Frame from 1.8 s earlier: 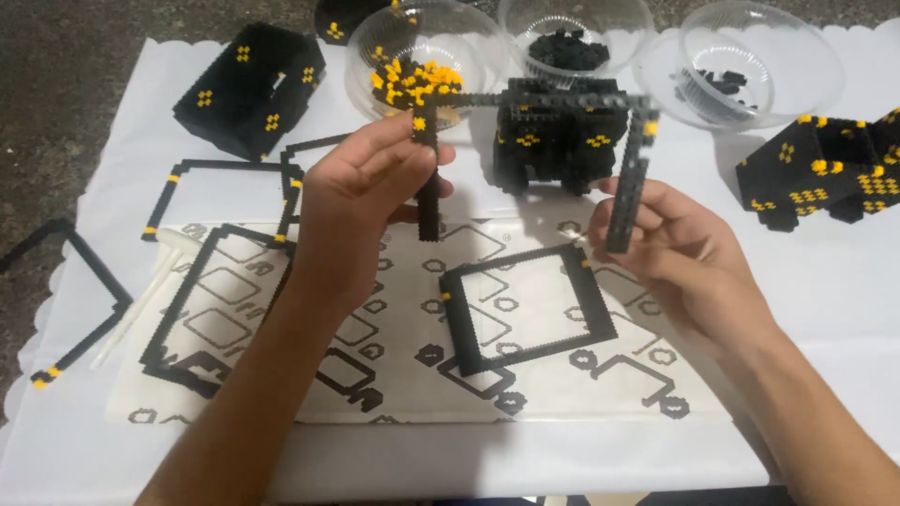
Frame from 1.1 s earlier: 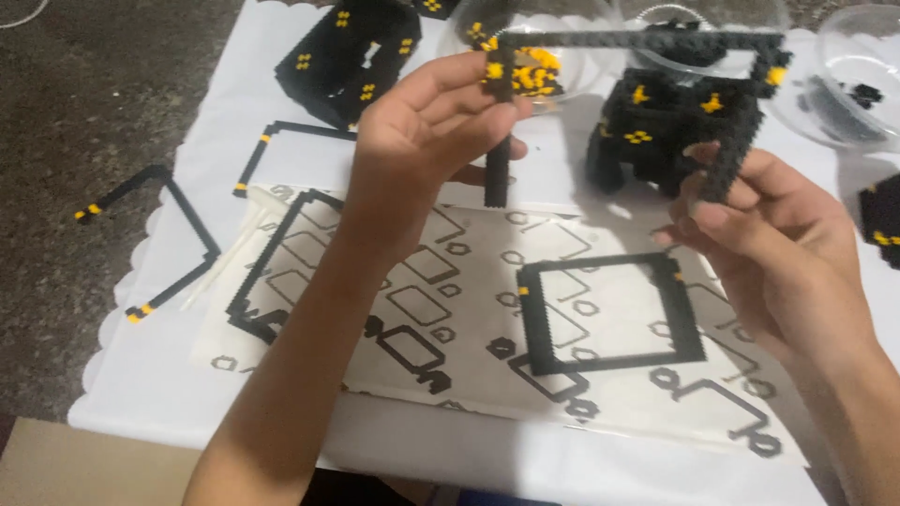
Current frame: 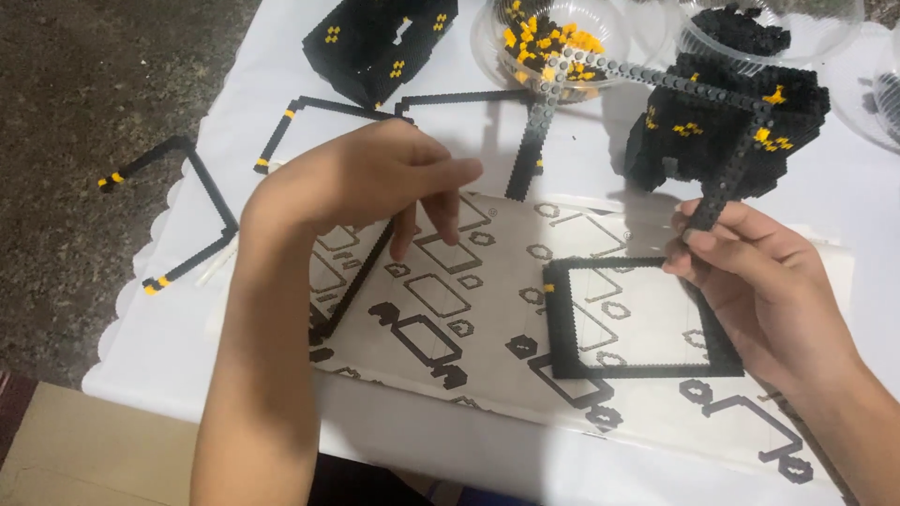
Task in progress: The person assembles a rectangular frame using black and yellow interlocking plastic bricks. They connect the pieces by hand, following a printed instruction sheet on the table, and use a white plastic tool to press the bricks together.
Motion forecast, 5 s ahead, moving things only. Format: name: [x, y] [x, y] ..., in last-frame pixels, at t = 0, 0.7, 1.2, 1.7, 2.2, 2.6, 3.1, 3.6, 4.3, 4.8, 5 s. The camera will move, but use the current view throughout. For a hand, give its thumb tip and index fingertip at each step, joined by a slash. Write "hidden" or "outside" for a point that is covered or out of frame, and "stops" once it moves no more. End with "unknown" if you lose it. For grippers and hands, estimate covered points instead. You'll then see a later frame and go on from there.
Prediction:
U-shaped black and yellow brick frame: [647, 112] [638, 115] [648, 108] [666, 232] [664, 263] [651, 278] [650, 284] [643, 287] [643, 288] [647, 294] [642, 296]
left hand: [477, 165]/[445, 236] [483, 188]/[432, 244] [488, 192]/[446, 255] [666, 259]/[686, 187] [654, 254]/[678, 225] [644, 265]/[663, 237] [645, 270]/[667, 248] [642, 273]/[667, 252] [642, 274]/[665, 252] [631, 281]/[653, 244] [596, 358]/[607, 274]
right hand: [698, 241]/[681, 219] [697, 241]/[681, 215] [709, 235]/[690, 209] [768, 336]/[741, 313] [763, 341]/[737, 319] [749, 340]/[736, 302] [745, 348]/[732, 299] [749, 349]/[735, 290] [749, 346]/[731, 289] [742, 363]/[734, 288] [742, 362]/[736, 284]

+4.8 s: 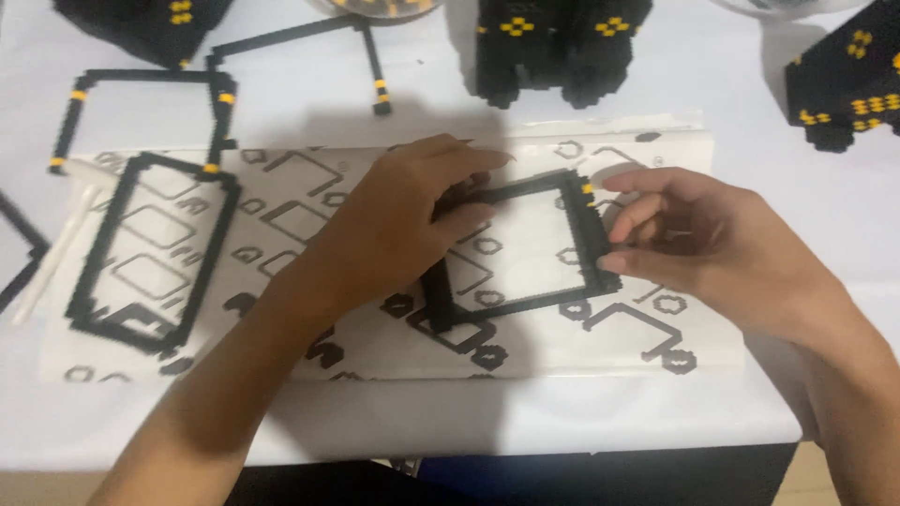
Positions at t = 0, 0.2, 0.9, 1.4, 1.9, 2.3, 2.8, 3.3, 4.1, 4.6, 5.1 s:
U-shaped black and yellow brick frame: [513, 218] [504, 222] [504, 220] [505, 221] [506, 221] [510, 222] [506, 223] [502, 205] [501, 96] [436, 30] [466, 0]
square black brick frame with yellow dots: [516, 254] [516, 254] [516, 254] [516, 254] [516, 254] [516, 254] [516, 254] [516, 254] [516, 254] [485, 256] [333, 260]
printed instruction sheet: [394, 260] [394, 260] [394, 260] [394, 260] [394, 260] [394, 260] [394, 260] [394, 260] [396, 281] [387, 265] [407, 266]
left hand: [488, 207]/[506, 162] [457, 298]/[454, 206] [450, 334]/[407, 233] [448, 331]/[413, 245] [446, 329]/[416, 243] [449, 332]/[410, 237] [445, 332]/[412, 241] [438, 330]/[397, 239] [391, 371]/[357, 305] [442, 378]/[430, 289] [229, 336]/[220, 250]
right hand: [614, 267]/[600, 192] [614, 267]/[600, 187] [609, 260]/[591, 184] [616, 297]/[580, 179] [604, 301]/[583, 181] [612, 303]/[583, 180] [619, 308]/[585, 177] [616, 297]/[587, 164] [595, 161]/[580, 116] [525, 122]/[516, 76] [547, 102]/[548, 44]

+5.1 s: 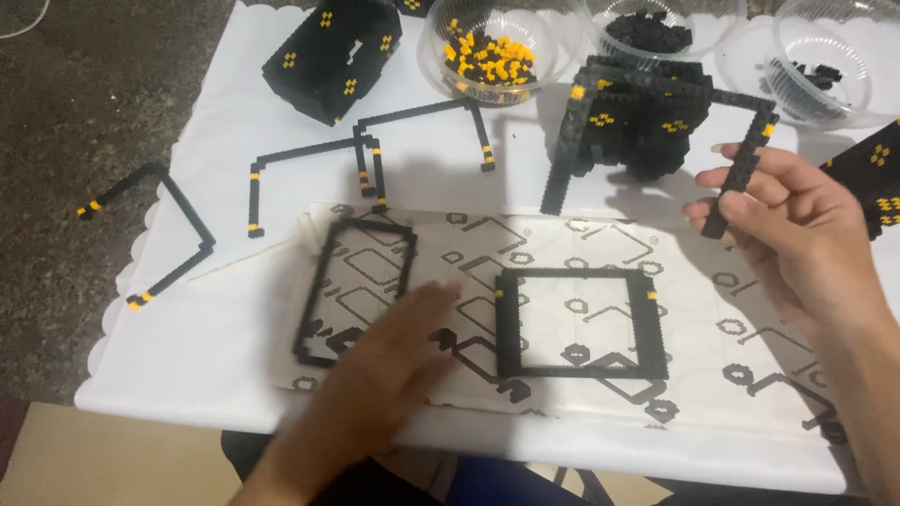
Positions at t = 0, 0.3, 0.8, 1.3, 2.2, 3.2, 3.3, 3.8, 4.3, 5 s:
U-shaped black and yellow brick frame: [658, 119] [614, 113] [563, 109] [566, 102] [568, 116] [554, 127] [555, 125] [555, 124] [558, 120] [557, 116]
long rectangular black brick frame: [356, 295] [325, 280] stops
left hand: [451, 363]/[455, 290] [418, 289]/[428, 244] [497, 173]/[504, 148] [493, 177]/[495, 149] [486, 255]/[493, 248] [477, 271]/[495, 279] [478, 271]/[493, 281] [467, 276]/[493, 288] [472, 281]/[492, 288] [465, 269]/[496, 273]
right hand: [725, 201]/[724, 157] [683, 194]/[679, 149] [640, 184]/[619, 151] [637, 216]/[638, 166] [630, 216]/[645, 191] [614, 226]/[622, 204] [613, 225]/[616, 202] [614, 226]/[623, 200] [616, 224]/[624, 200] [617, 221]/[627, 192]

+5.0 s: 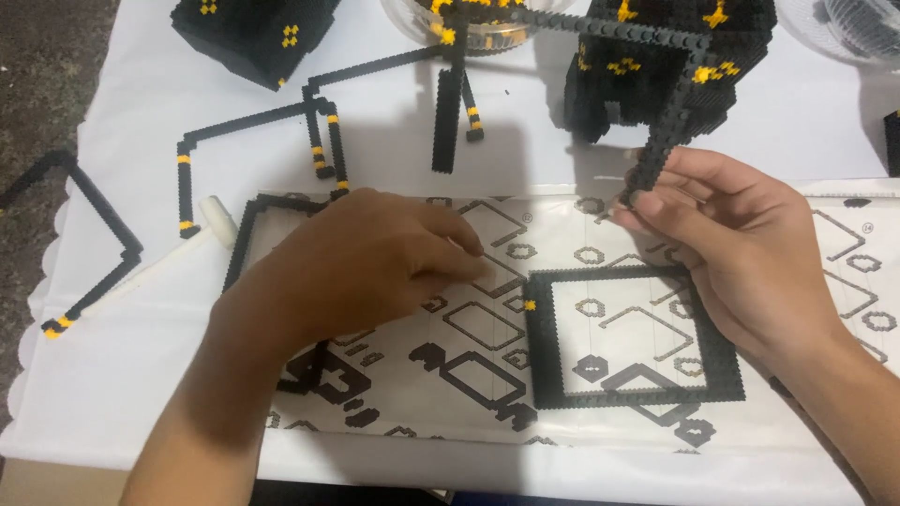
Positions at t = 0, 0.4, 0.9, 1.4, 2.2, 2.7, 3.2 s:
U-shaped black and yellow brick frame: [568, 63] [575, 55] [582, 46] [585, 59] [636, 164] [609, 259] [616, 262]
square black brick frame with yellow dots: [633, 336] [633, 336] [633, 336] [646, 337] [600, 318] [610, 317] [610, 317]
left hand: [453, 276]/[494, 278] [450, 261]/[481, 260] [475, 278]/[487, 289] [593, 409]/[636, 274] [665, 410]/[679, 407] [550, 238]/[563, 209] [562, 231]/[579, 195]
right hand: [649, 205]/[662, 165] [659, 200]/[674, 162] [673, 187]/[678, 142] [688, 194]/[704, 123] [726, 313]/[731, 234] [707, 393]/[707, 258] [697, 415]/[759, 307]

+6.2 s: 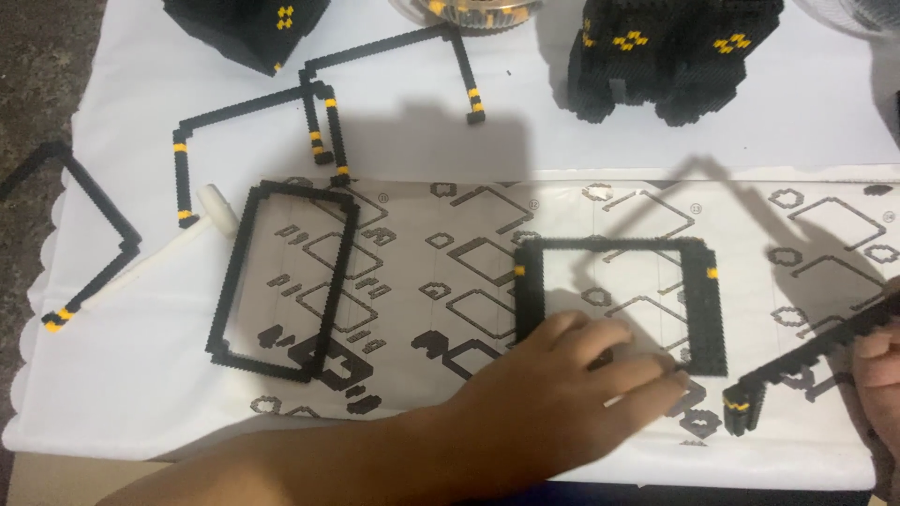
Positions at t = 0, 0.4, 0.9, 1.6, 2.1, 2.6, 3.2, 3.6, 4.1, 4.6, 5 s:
U-shaped black and yellow brick frame: [816, 351] [778, 228] [641, 255] [630, 268] [629, 275] [623, 279] [617, 270] [607, 257] [601, 262] [604, 268] [601, 259]
square black brick frame with yellow dots: [619, 306] [641, 315] stops
left hand: [640, 388]/[675, 379] [632, 335]/[647, 302] [553, 253]/[557, 205] [551, 275]/[551, 230] [553, 280]/[543, 240] [537, 284]/[531, 248] [526, 285]/[530, 231] [516, 285]/[523, 217] stops
right hand: [884, 320]/[884, 305] outside [729, 388]/[740, 327] [730, 384]/[723, 328] [724, 385]/[725, 332] [717, 391]/[720, 333] [716, 333]/[712, 286] [711, 287]/[721, 242] [707, 297]/[710, 261] [709, 354]/[701, 270] [697, 380]/[694, 232]

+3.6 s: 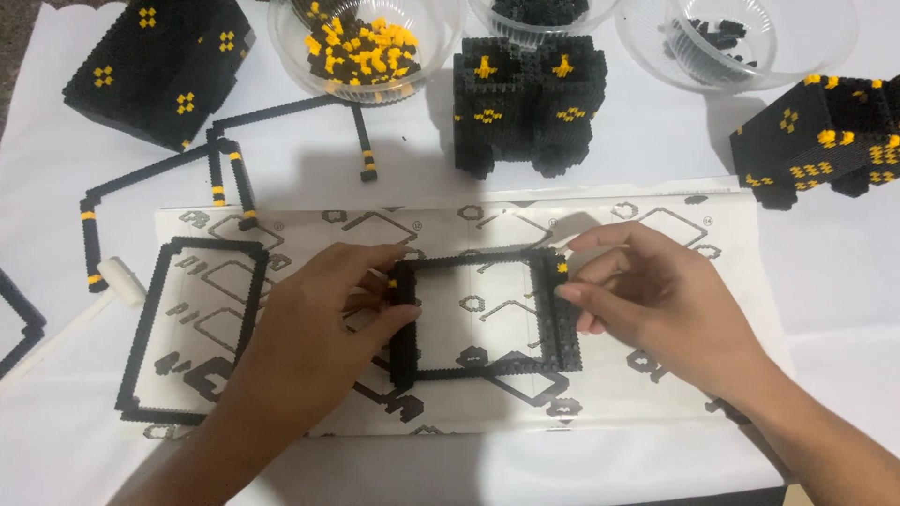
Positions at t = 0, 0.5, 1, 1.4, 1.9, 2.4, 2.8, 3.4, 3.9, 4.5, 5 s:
square black brick frame with yellow dots: [481, 316] [481, 316] [481, 316] [481, 316] [481, 316] [479, 327] [474, 331] [470, 332] [473, 329] [478, 329] [476, 335]
left hand: [408, 313]/[407, 253] [410, 320]/[408, 256] [403, 317]/[405, 256] [409, 316]/[407, 253] [412, 316]/[406, 255] [407, 318]/[403, 260] [412, 382]/[402, 280] [408, 385]/[397, 272] [415, 395]/[405, 278] [419, 394]/[414, 284] [392, 397]/[403, 292]
right hand: [571, 298]/[572, 260] [568, 307]/[564, 276] [567, 353]/[548, 282] [568, 380]/[540, 253] [561, 382]/[535, 250] [561, 384]/[527, 272] [560, 385]/[525, 270] [553, 384]/[519, 258] [556, 382]/[525, 249] [563, 383]/[525, 277] [560, 382]/[524, 279]

